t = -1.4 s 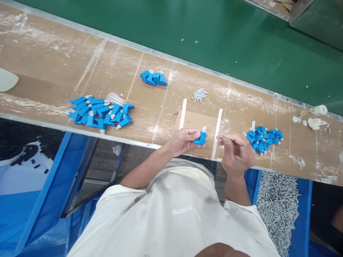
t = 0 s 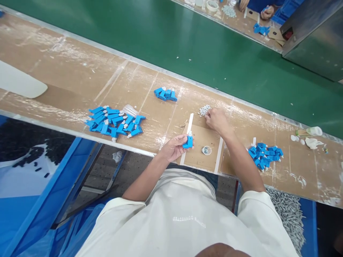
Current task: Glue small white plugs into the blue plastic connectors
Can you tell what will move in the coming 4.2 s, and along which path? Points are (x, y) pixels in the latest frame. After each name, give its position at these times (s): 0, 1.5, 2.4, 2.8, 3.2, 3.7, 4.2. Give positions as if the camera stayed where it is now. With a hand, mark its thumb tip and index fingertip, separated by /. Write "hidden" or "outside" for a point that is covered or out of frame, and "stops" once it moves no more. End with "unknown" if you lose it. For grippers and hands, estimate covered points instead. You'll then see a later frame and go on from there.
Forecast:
blue plastic connector with white tip: (189, 142) (198, 144) (200, 155) (197, 156) (198, 157) (202, 148) (204, 147)
thin glue applicator stick: hidden (208, 146) (209, 149) (208, 154) (207, 151) hidden hidden
small white plug: (206, 115) (209, 142) hidden hidden hidden (214, 145) hidden
left hand: (188, 138)/(190, 139) (198, 140)/(200, 142) (200, 148)/(201, 152) (198, 150)/(200, 154) (199, 151)/(202, 155) (200, 144)/(202, 141) (204, 145)/(205, 140)
right hand: (207, 117)/(206, 119) (210, 141)/(208, 140) (212, 150)/(208, 150) (207, 154)/(205, 158) (206, 152)/(205, 154) (215, 145)/(211, 147) (211, 144)/(208, 145)

